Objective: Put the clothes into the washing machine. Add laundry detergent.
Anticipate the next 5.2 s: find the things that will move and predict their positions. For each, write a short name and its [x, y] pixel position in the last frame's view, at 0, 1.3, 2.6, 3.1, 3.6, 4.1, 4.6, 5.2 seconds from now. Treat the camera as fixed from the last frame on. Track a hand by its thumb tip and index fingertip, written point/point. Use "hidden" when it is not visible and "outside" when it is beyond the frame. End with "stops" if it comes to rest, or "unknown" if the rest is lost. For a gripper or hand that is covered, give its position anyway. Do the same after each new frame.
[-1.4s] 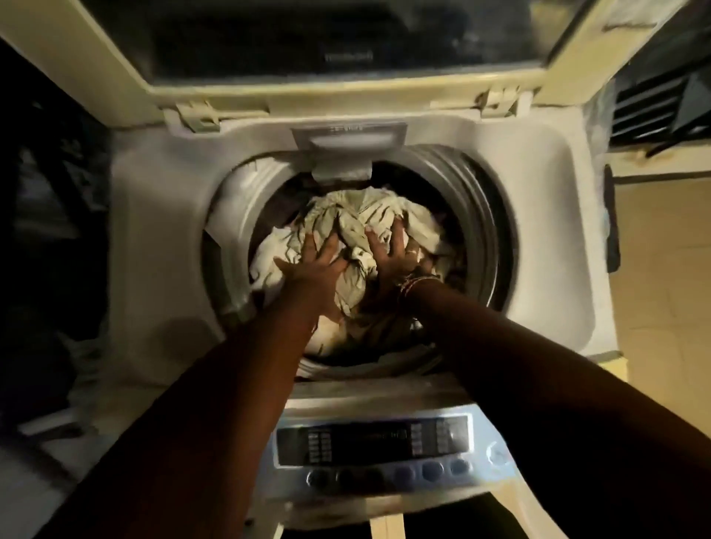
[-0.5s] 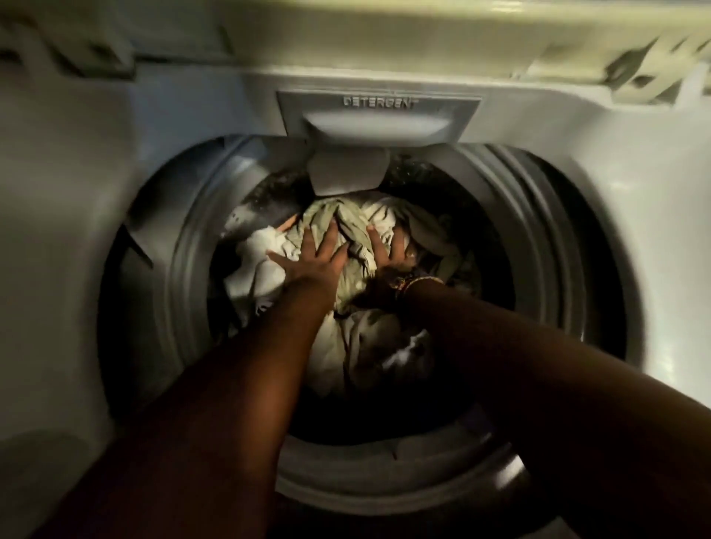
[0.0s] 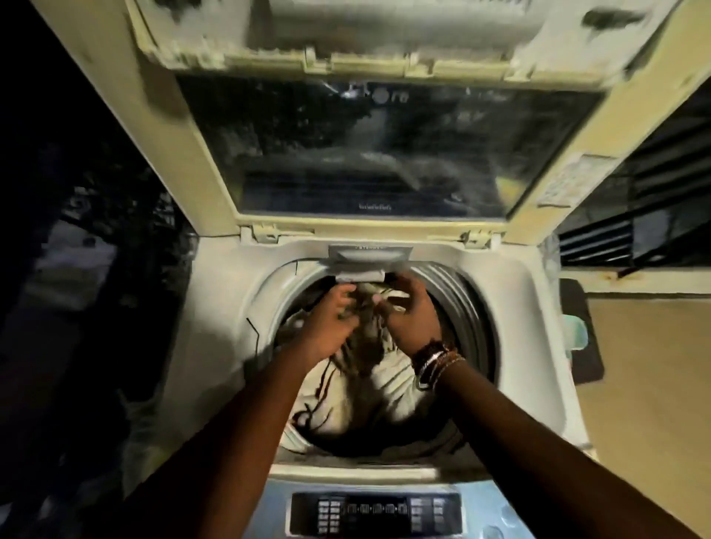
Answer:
light blue detergent tub: [573, 332] hidden [597, 322] [669, 318] [513, 378] [429, 367] [386, 358] [355, 388]
small pale green scoop: hidden hidden [593, 326] [656, 319] [505, 364] [427, 364] [410, 282] [385, 236]
left hand: [357, 320]/[353, 293] [549, 349]/[552, 328] [594, 345]/[587, 298] [643, 371]/[649, 271] [463, 448]/[483, 297] [406, 432]/[417, 309] [362, 415]/[356, 319] [333, 446]/[325, 349]
right hand: [376, 302]/[393, 279] [591, 341]/[598, 330] [605, 340]/[604, 328] [691, 330]/[687, 321] [591, 381]/[545, 358] [442, 373]/[437, 371] [447, 290]/[446, 294] [414, 250]/[413, 237]

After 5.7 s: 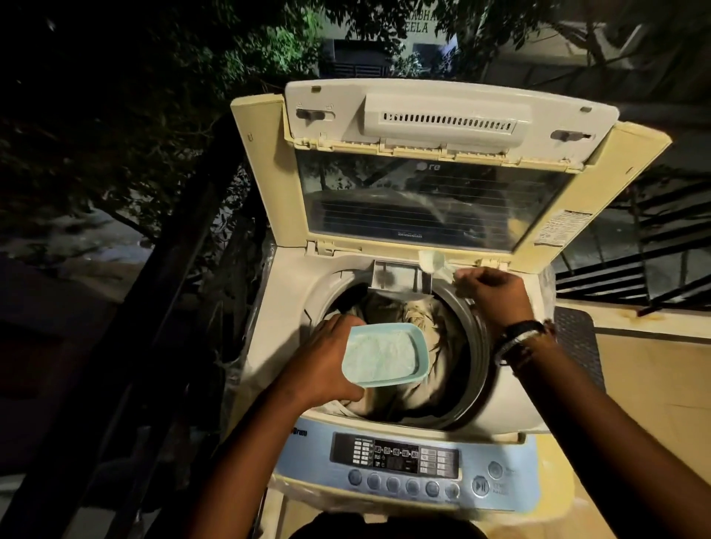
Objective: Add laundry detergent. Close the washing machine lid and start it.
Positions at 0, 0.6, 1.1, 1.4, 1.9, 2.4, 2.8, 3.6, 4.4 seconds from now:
light blue detergent tub: [384, 355] [445, 369] [632, 366] [610, 350] [565, 356] [571, 358] stops
small pale green scoop: [434, 263] [430, 378] [608, 369] [599, 354] [557, 359] stops
left hand: [360, 393]/[365, 327] [427, 406]/[436, 334] [617, 398]/[625, 323] [602, 364]/[600, 321] [562, 375]/[558, 331] [617, 341]/[627, 334] [563, 380]/[576, 376] [390, 353]/[392, 327] [388, 223]/[405, 209]
right hand: [456, 277]/[455, 280] [452, 386]/[452, 350] [621, 407]/[644, 337] [611, 379]/[613, 338] [567, 376]/[569, 340] [650, 368]/[648, 366] [623, 392]/[622, 394] [408, 358]/[405, 334] [480, 226]/[477, 206]

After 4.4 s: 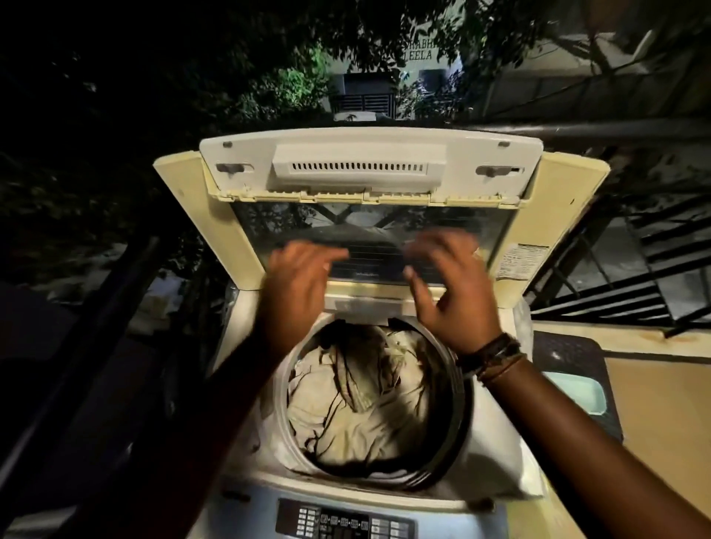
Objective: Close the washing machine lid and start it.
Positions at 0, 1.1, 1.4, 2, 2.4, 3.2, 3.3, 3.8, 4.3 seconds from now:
washing machine lid: [369, 220] [354, 321] [352, 374] [357, 384] stops
left hand: [322, 270]/[340, 253] [290, 396]/[310, 359] [309, 512]/[328, 486] [291, 521]/[297, 468] [288, 538]/[289, 462] [295, 531]/[292, 464] [296, 531]/[292, 464] outside/[293, 462] outside/[292, 460]
right hand: [413, 270]/[410, 249] [379, 411]/[383, 385] [357, 530]/[375, 497] outside/[451, 499] outside/[450, 529] outside outside outside outside

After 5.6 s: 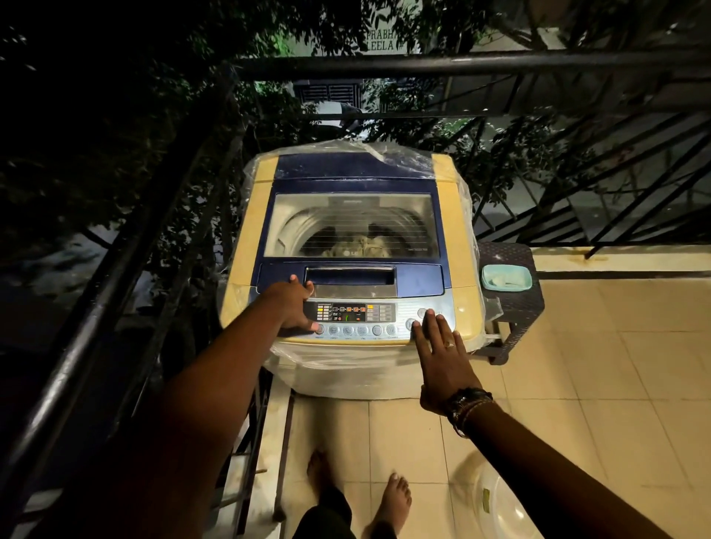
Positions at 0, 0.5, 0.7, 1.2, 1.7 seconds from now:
left hand: [320, 329]/[309, 280] [321, 320]/[310, 280] [320, 320]/[308, 280] [332, 333]/[308, 281] [316, 308]/[317, 263]
right hand: [430, 383]/[420, 318] [428, 382]/[414, 319] [431, 377]/[411, 321] [439, 382]/[412, 319] [374, 324]/[379, 281]

